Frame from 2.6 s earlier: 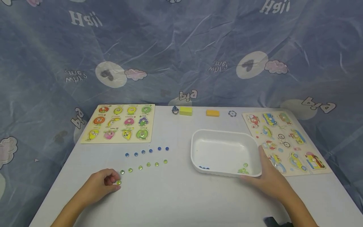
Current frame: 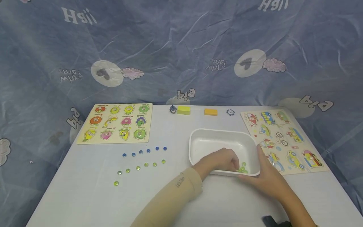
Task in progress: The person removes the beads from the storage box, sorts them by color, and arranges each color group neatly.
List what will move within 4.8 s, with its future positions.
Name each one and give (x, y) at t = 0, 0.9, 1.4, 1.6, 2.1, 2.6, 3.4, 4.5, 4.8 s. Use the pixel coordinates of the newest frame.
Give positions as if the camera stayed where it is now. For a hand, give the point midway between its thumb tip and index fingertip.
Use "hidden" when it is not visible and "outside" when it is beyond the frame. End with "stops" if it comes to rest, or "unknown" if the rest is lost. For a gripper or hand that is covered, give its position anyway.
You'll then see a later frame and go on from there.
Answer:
blue glass bead: hidden (243, 159) (233, 138) (224, 137) (165, 137) (123, 154) (120, 162) stops
left hand: (241, 172) (248, 160) (238, 141) (228, 139) (171, 139) (128, 156) (124, 164) stops

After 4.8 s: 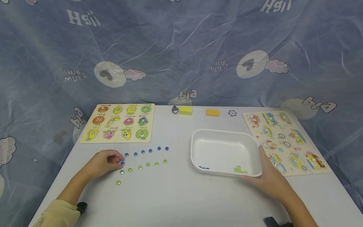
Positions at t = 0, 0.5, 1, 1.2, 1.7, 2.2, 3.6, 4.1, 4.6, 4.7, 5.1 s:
green glass bead: hidden hidden hidden hidden hidden (236, 169) (238, 157) (217, 150) (163, 151) (157, 152) (135, 169)
left hand: (126, 164) (134, 150) (212, 152) (230, 157) (239, 167) (239, 172) (244, 161) (221, 153) (169, 154) (162, 155) (139, 171)

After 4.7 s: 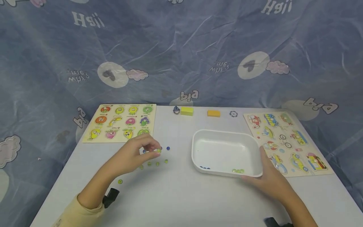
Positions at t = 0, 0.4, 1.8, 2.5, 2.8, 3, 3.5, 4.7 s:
green glass bead: (158, 151) (137, 168) (132, 179) (132, 179) (132, 180) (132, 180) (133, 181) hidden
left hand: (163, 154) (141, 170) (136, 181) (137, 183) (137, 183) (137, 183) (138, 183) (175, 173)

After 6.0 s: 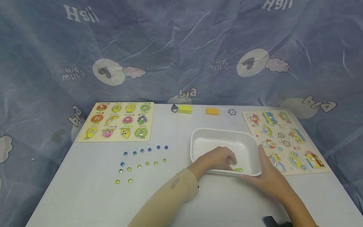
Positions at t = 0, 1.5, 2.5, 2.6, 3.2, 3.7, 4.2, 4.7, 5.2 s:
green glass bead: hidden (229, 144) (138, 167) (138, 168) (139, 174) stops
left hand: (238, 168) (234, 146) (142, 169) (142, 172) (145, 177) (144, 178) (144, 179) (149, 173) (200, 167)

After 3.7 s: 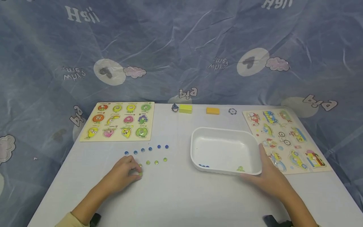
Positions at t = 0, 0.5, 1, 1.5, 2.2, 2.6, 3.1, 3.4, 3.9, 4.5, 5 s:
green glass bead: hidden hidden hidden hidden hidden (241, 168) (241, 168) (241, 167) (245, 152) (196, 137) (152, 154)
left hand: (145, 177) (145, 178) (150, 172) (200, 166) (244, 164) (244, 165) (247, 169) (247, 169) (249, 155) (201, 139) (157, 156)

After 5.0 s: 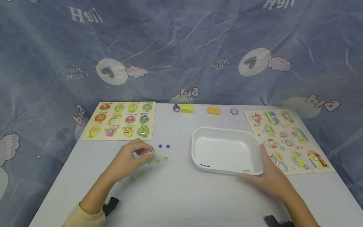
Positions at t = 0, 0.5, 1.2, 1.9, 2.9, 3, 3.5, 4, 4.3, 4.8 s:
green glass bead: (153, 153) (150, 169) (150, 172) hidden (150, 173) stops
left hand: (158, 155) (155, 172) (155, 175) (160, 172) (239, 159) (240, 160) (243, 169) (244, 167) (246, 169) (251, 170)

